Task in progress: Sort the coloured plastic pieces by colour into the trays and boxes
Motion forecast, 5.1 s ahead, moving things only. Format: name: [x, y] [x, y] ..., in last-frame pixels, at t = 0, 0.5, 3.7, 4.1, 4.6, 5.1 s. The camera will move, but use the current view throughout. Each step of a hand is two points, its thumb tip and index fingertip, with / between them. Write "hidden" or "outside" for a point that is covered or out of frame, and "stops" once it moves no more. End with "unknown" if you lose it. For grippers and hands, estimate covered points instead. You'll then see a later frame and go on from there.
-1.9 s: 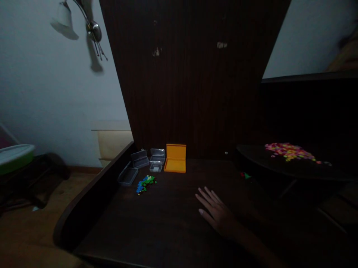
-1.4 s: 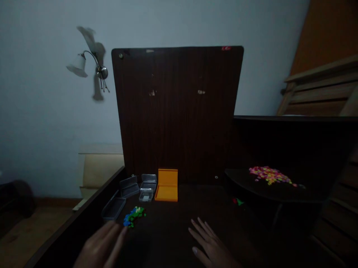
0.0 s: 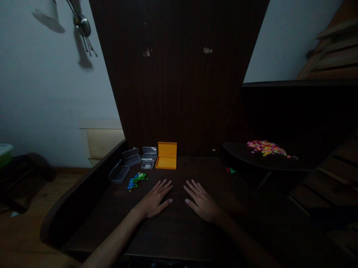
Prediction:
left hand: [172, 201]/[175, 187] [172, 201]/[174, 187] [150, 192]/[152, 183] [171, 198]/[174, 186] [170, 204]/[173, 189] [170, 203]/[173, 190]
right hand: [185, 201]/[183, 187] [185, 200]/[182, 187] [216, 197]/[208, 185] [181, 199]/[178, 188] stops

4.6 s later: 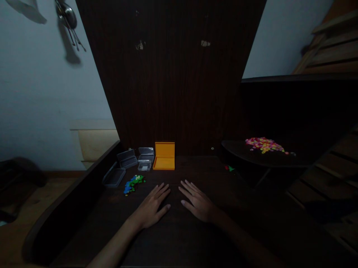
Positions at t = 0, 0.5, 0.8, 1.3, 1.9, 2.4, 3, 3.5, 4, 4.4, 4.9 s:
pile of blue and green plastic pieces: [134, 184] [134, 184] [134, 184] [134, 184] [134, 184] [134, 184] [137, 181] [146, 182] [168, 189] [177, 198] [175, 197]
left hand: [169, 207]/[172, 191] [169, 207]/[172, 192] [169, 207]/[172, 192] [168, 206]/[172, 191] [168, 206]/[172, 192] [168, 205]/[171, 192] [139, 185]/[135, 175] [151, 184]/[150, 174] [172, 193]/[173, 183] [181, 205]/[182, 192] [181, 202]/[179, 183]

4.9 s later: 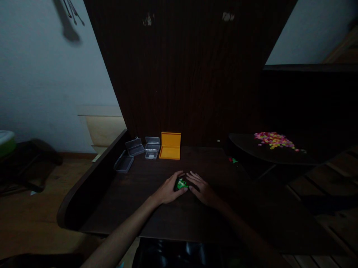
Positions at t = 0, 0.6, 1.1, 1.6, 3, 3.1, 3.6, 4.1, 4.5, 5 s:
orange hinged box: [171, 147] [171, 147] [171, 147] [174, 149] [179, 159] stops
small clear box with white label: [151, 154] [151, 154] [151, 154] [151, 154] [151, 154] [151, 154] [151, 154] [157, 161] [159, 164] [159, 164]
left hand: [186, 189]/[184, 172] [169, 165]/[172, 158] [162, 161]/[165, 156] [165, 161]/[165, 155] [168, 170]/[170, 169] [168, 170]/[170, 169] [152, 158]/[152, 156] [157, 165]/[157, 166] [159, 169]/[158, 167] [146, 153]/[151, 149]
right hand: [189, 186]/[184, 177] [191, 174]/[187, 175] [179, 160]/[177, 154] [182, 161]/[181, 162] [188, 172]/[187, 174] stops

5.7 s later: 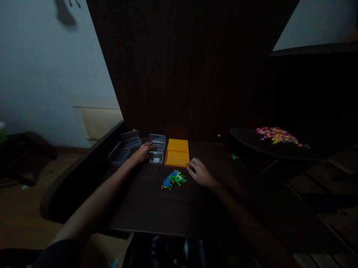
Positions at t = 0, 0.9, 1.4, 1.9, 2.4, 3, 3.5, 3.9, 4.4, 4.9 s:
clear hinged box: [131, 139] [139, 142] stops
clear hinged box: [119, 154] [119, 154] [118, 152] [128, 160] [134, 155] stops
small green plastic piece: hidden hidden hidden hidden hidden hidden hidden [183, 181] [183, 180] [184, 160]
left hand: [148, 152]/[157, 150] [134, 153]/[141, 151] [125, 159]/[124, 158] [126, 170]/[131, 170] [132, 164]/[136, 163] [148, 162]/[155, 155] [168, 165]/[173, 162] [166, 165]/[171, 163] [165, 166]/[173, 164] [168, 168]/[173, 166]
right hand: [188, 167]/[185, 167] [188, 167]/[185, 168] [188, 167]/[186, 167] [188, 167]/[186, 167] [188, 167]/[185, 167] [190, 166]/[187, 163] [185, 182]/[182, 178] [184, 183]/[183, 182] [184, 180]/[183, 182] [186, 160]/[184, 161]

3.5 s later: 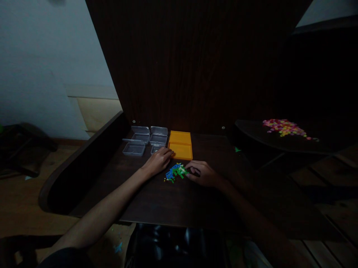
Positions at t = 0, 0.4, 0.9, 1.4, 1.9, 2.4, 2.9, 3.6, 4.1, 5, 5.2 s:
small green plastic piece: hidden [186, 174] [186, 173] [187, 152] stops
small green plastic piece: hidden hidden hidden hidden [188, 173] [189, 175] [189, 173] [190, 152] stops
small green plastic piece: hidden hidden hidden hidden hidden hidden [175, 167] [175, 155] [178, 150] stops
left hand: [170, 158]/[175, 154] [168, 157]/[173, 155] [167, 159]/[175, 156] [170, 161]/[175, 159] [171, 161]/[175, 159] [175, 169]/[174, 171] [175, 169]/[176, 171] [174, 157]/[174, 157] [176, 152]/[177, 153] [175, 167]/[177, 169] [174, 173]/[177, 174]
right hand: [187, 175]/[185, 171] [187, 175]/[185, 175] [187, 173]/[185, 175] [188, 153]/[187, 154] [190, 158]/[188, 159] [190, 176]/[190, 177] [190, 174]/[188, 176] [193, 153]/[189, 154] [190, 157]/[186, 159] [181, 177]/[181, 177] [181, 178]/[180, 177]

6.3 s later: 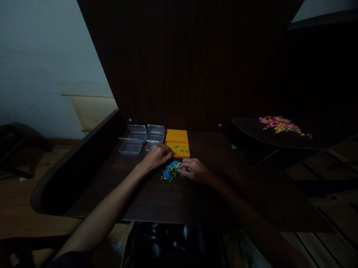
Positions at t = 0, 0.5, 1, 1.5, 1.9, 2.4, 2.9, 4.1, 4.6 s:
small green plastic piece: [172, 154] [174, 146] stops
small green plastic piece: [178, 169] [184, 156] [185, 145] [182, 145] stops
left hand: [170, 154]/[171, 155] [172, 149]/[175, 145] [172, 156]/[175, 154] [172, 161]/[176, 161] [175, 169]/[179, 166] [175, 170]/[176, 171] [176, 171]/[178, 170] [178, 168]/[180, 169] [178, 168]/[179, 169]
right hand: [178, 171]/[178, 172] [186, 156]/[184, 157] [188, 145]/[186, 146] [182, 144]/[181, 145] [183, 146]/[181, 147] [183, 171]/[180, 170] [188, 170]/[185, 171] [186, 168]/[183, 167] [186, 168]/[187, 167]

